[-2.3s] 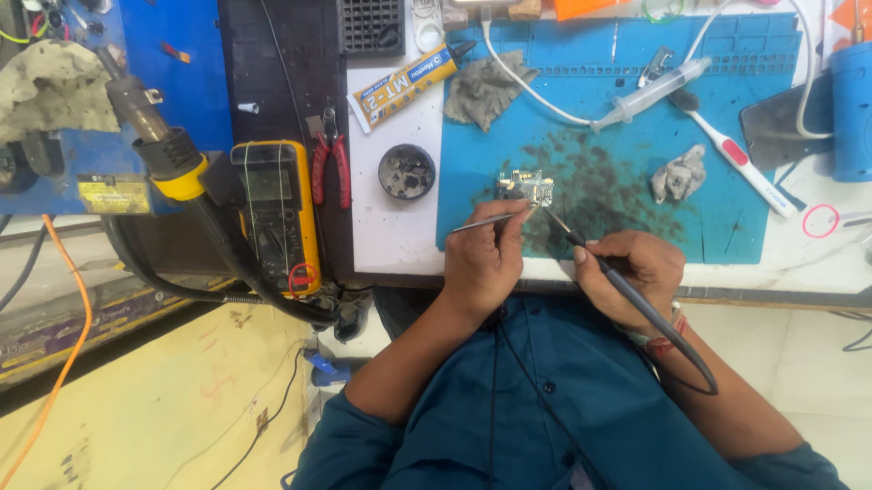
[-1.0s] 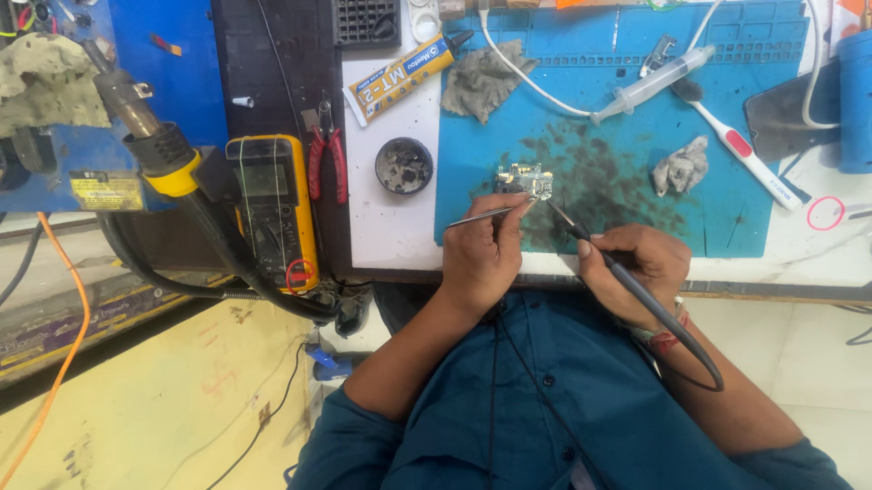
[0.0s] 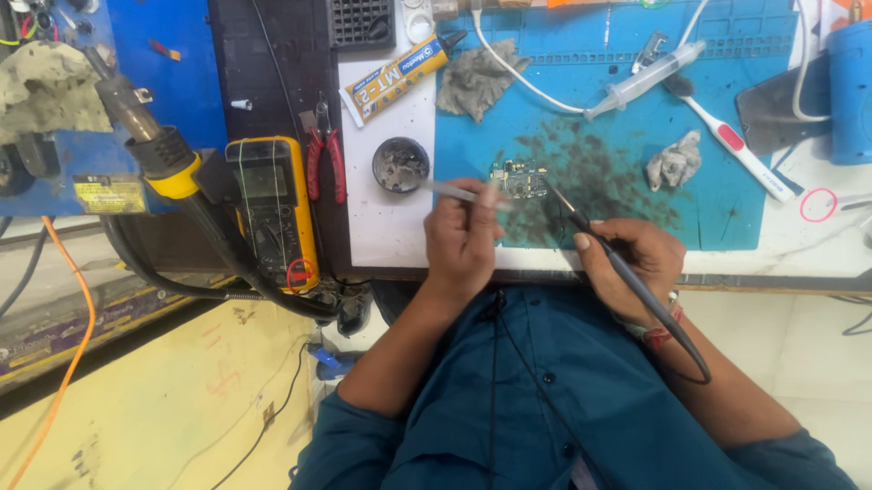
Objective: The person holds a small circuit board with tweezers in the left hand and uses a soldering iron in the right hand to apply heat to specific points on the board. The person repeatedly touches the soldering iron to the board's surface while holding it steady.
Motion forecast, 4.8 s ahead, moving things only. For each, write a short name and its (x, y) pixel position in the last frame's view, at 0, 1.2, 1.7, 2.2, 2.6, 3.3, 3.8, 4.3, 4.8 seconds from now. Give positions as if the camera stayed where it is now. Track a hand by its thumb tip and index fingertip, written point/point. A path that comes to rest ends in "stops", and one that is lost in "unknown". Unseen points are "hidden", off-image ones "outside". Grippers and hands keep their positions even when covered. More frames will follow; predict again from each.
black soldering iron: (612, 257) (614, 259) (602, 263) (596, 269) stops
metal tweezers: (463, 195) (442, 236) (439, 245) (471, 211) stops
small circuit board: (519, 181) (519, 181) (519, 181) (529, 201) (527, 195) stops
left hand: (490, 193)/(492, 192) (455, 238)/(477, 224) (474, 226)/(472, 209) (503, 204)/(494, 193) stops
right hand: (585, 234)/(599, 225) (587, 234)/(601, 228) (573, 238)/(585, 231) (568, 242)/(586, 239) (564, 240)/(582, 234) stops

